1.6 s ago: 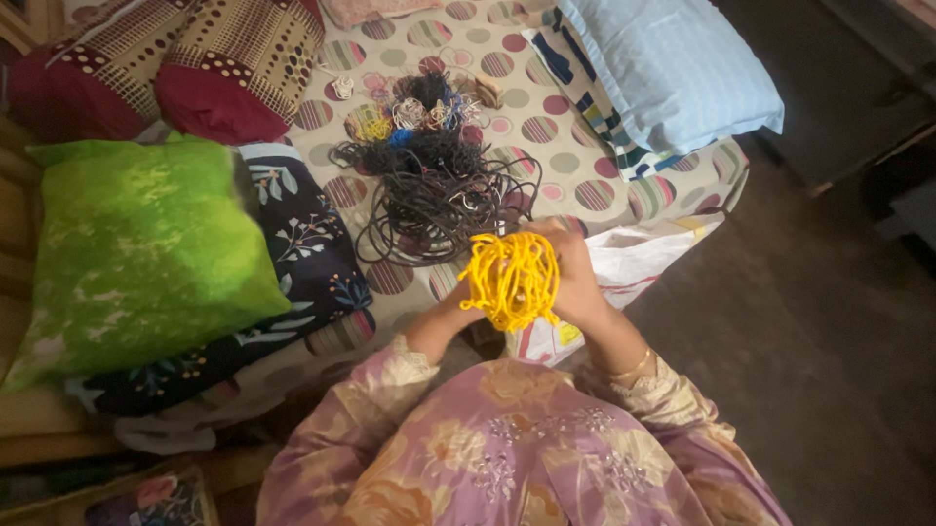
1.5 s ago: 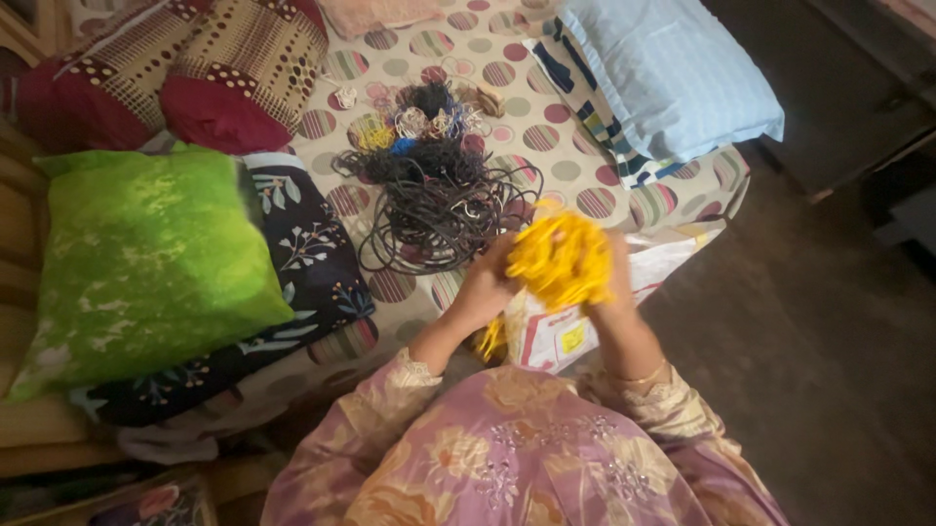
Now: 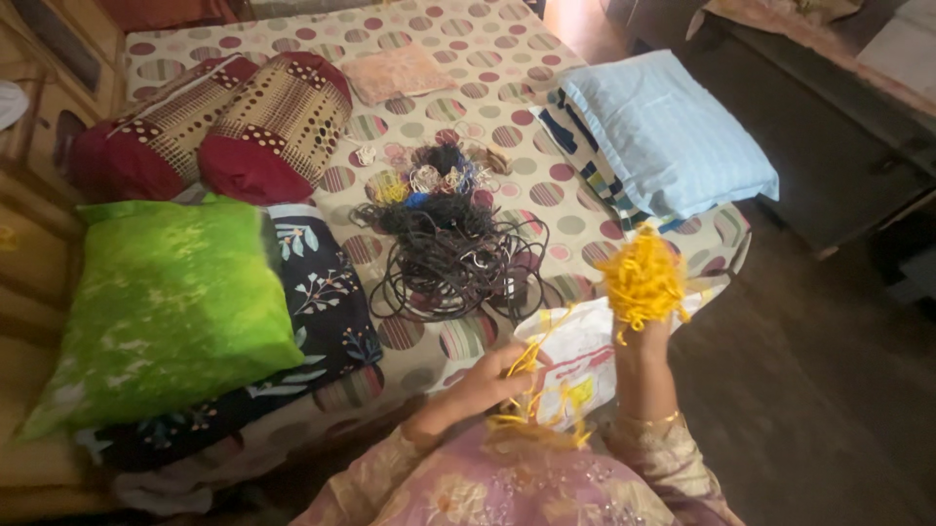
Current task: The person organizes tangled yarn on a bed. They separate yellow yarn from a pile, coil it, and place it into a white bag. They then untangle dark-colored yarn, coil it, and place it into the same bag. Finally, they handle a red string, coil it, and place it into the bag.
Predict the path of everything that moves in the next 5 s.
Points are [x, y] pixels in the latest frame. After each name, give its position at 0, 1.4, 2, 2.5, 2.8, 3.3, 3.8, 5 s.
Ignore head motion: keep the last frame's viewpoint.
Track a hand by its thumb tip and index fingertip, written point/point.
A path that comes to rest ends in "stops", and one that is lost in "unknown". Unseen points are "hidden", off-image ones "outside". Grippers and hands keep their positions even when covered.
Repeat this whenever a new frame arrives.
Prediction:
yellow yarn bundle: [643, 282] [674, 238] [584, 283] [555, 368] [564, 293] [521, 368] [506, 418] [526, 359]
left hand: [533, 380]/[543, 371] [522, 352]/[524, 341] [497, 364]/[484, 363] [511, 342]/[514, 349] [525, 360]/[523, 365] [501, 363]/[504, 361] [501, 405]/[528, 383] [544, 384]/[517, 334]
right hand: [672, 265]/[652, 244] [685, 230]/[658, 224] [599, 283]/[608, 285] [554, 354]/[565, 343] [569, 286]/[579, 287] [532, 350]/[541, 350] [502, 406]/[499, 392] [512, 400]/[532, 329]

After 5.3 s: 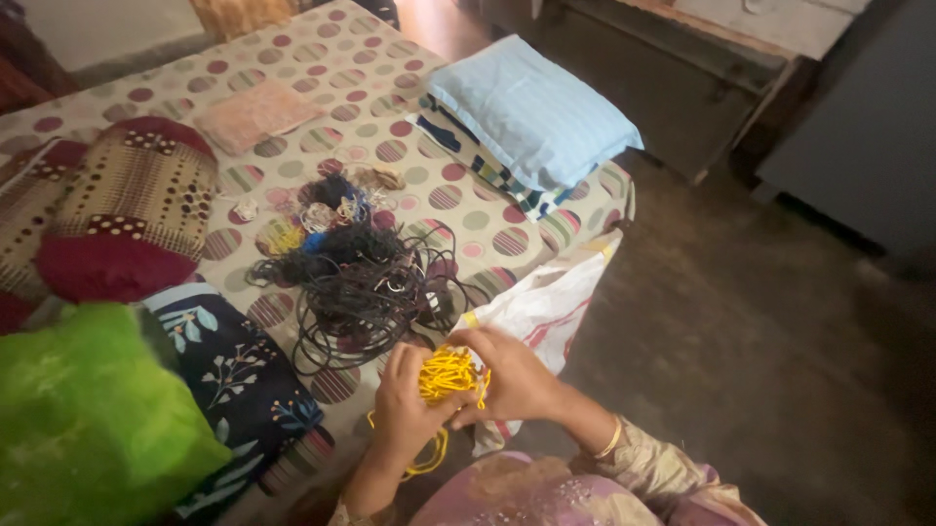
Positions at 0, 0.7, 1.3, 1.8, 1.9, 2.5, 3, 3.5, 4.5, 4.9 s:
yellow yarn bundle: [449, 374] [416, 382] [429, 321] [366, 265] [342, 315] [331, 424] [399, 447] [504, 453] [581, 270] [549, 276]
left hand: [473, 391]/[431, 356] [383, 392]/[384, 346] [342, 394]/[350, 389] [242, 390]/[254, 383] [231, 380]/[241, 374] [274, 364]/[259, 332] [371, 421]/[371, 399] [306, 298]/[299, 305] [373, 427]/[369, 420] [352, 436]/[344, 371]
right hand: [457, 417]/[448, 337] [423, 401]/[419, 364] [436, 332]/[437, 308] [381, 284]/[406, 249] [368, 328]/[380, 290] [357, 434]/[334, 414] [436, 450]/[415, 435] [530, 464]/[486, 427] [609, 257]/[566, 259] [575, 260]/[534, 264]

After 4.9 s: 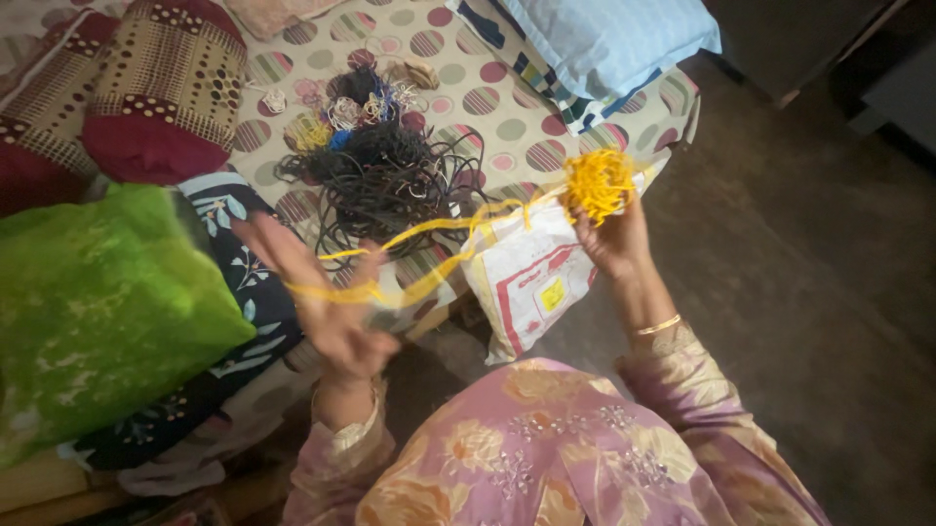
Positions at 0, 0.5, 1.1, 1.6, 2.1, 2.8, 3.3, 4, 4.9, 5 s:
yellow yarn bundle: [600, 184] [683, 144] [671, 128] [522, 241] [556, 219] [582, 188] [503, 302] [570, 217] [510, 302] [528, 262]
left hand: [383, 316]/[378, 253] [316, 284]/[290, 281] [335, 369]/[330, 362] [413, 278]/[438, 264] [497, 253]/[535, 243] [507, 292]/[498, 296] [497, 245]/[497, 247] [504, 272]/[504, 276] [502, 279]/[496, 277] [500, 271]/[499, 282]
right hand: [626, 174]/[579, 174] [713, 143]/[669, 123] [674, 143]/[671, 125] [556, 246]/[517, 207] [594, 220]/[555, 204] [577, 215]/[595, 173] [529, 329]/[515, 262] [563, 240]/[592, 188] [531, 327]/[517, 254] [543, 301]/[532, 232]

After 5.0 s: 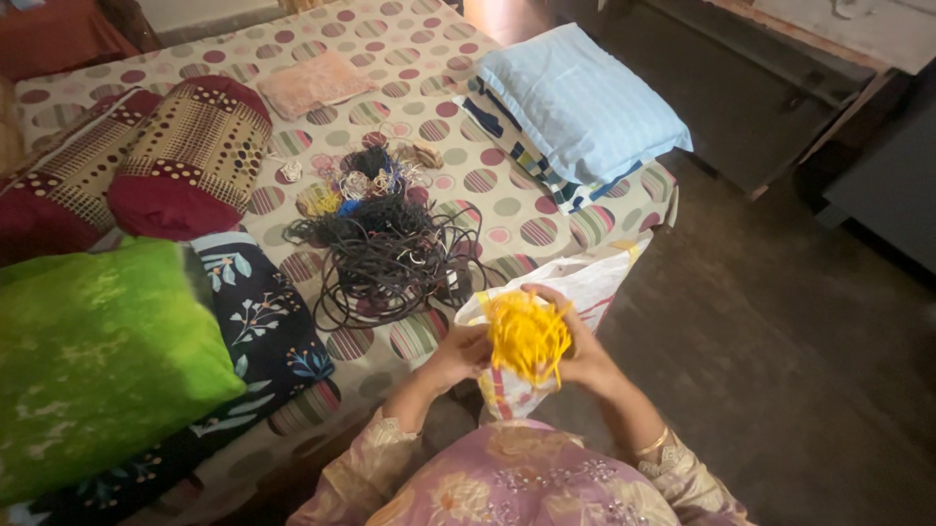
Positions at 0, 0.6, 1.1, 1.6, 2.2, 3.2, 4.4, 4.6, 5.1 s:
yellow yarn bundle: [528, 335] [557, 293] [497, 365] [588, 302] [541, 329] [577, 320] [495, 466] [470, 455] [425, 429]
left hand: [501, 342]/[501, 353] [501, 368]/[504, 373] [482, 308]/[484, 307] [502, 371]/[492, 392] [483, 303]/[475, 306] [525, 390]/[516, 393] [464, 442]/[476, 439] [458, 391]/[468, 388] [332, 380]/[340, 373]
right hand: [541, 372]/[532, 306] [552, 317]/[584, 276] [514, 383]/[502, 329] [572, 333]/[619, 289] [554, 357]/[555, 302] [572, 349]/[599, 295] [511, 470]/[490, 440] [492, 460]/[470, 439] [457, 411]/[425, 425]

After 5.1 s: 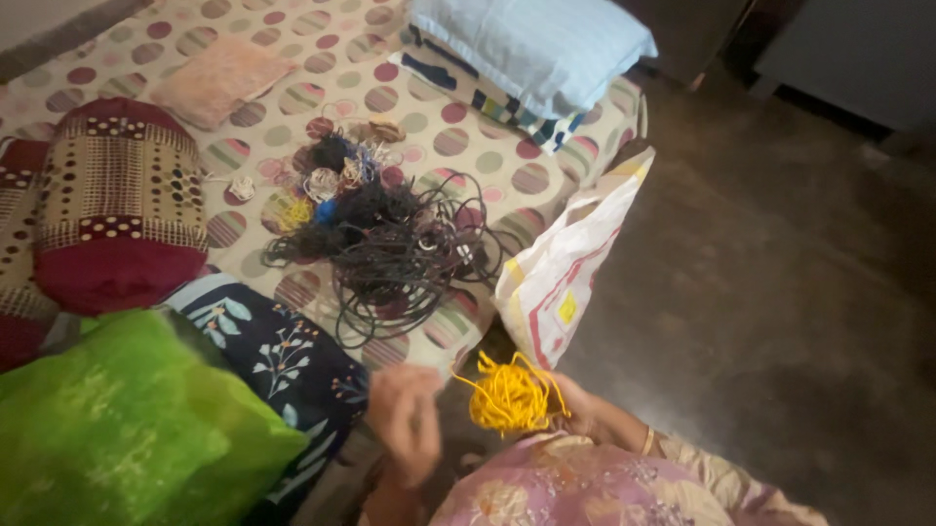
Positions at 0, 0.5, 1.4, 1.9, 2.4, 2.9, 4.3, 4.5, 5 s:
yellow yarn bundle: [512, 396] [483, 361] [565, 276] [563, 255] [541, 230] [581, 268] hidden hidden hidden
white bag with red and yellow print: [567, 270] [567, 270] [545, 223] [572, 238] [558, 254] [572, 256] [567, 241] [578, 234] [578, 234]
left hand: [427, 392]/[432, 382] [487, 384]/[445, 332] [511, 279]/[500, 267] [552, 308]/[543, 302] [568, 319]/[558, 308] [564, 324]/[556, 323] [402, 206]/[387, 193] [382, 205]/[363, 184] [383, 208]/[365, 184]
right hand: [527, 367]/[500, 390] [507, 339]/[480, 351] [580, 269]/[565, 259] [581, 251]/[560, 237] [547, 239]/[529, 215] [558, 221]/[546, 203] [488, 247]/[485, 245] [482, 255]/[477, 255] [472, 243]/[466, 243]

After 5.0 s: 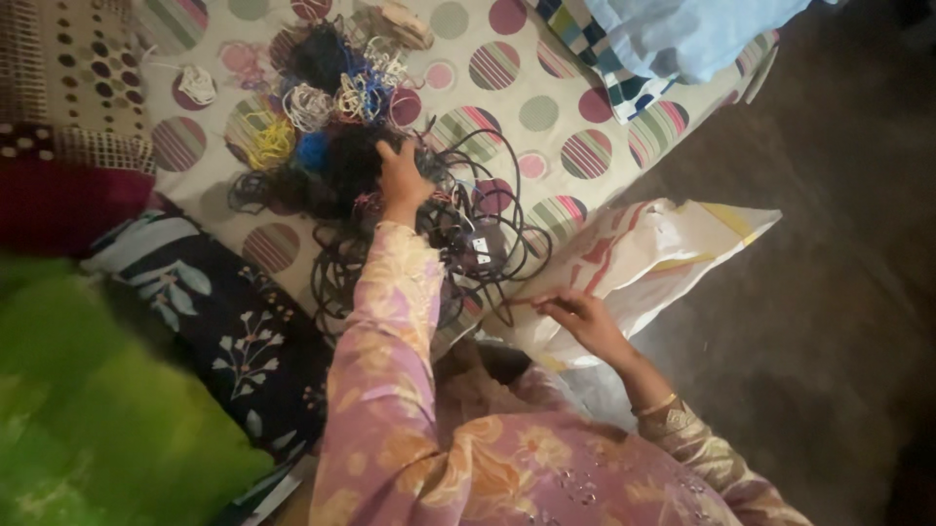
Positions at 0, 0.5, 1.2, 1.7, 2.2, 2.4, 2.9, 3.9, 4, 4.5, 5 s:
black and grey speckled yarn bundle: [421, 164] [550, 228] outside outside outside outside outside outside outside outside outside
left hand: [433, 183]/[416, 142] [522, 271]/[524, 216] outside outside outside outside outside outside outside outside outside
right hand: [548, 308]/[540, 300] [605, 355]/[611, 298] outside outside outside outside outside outside outside outside outside

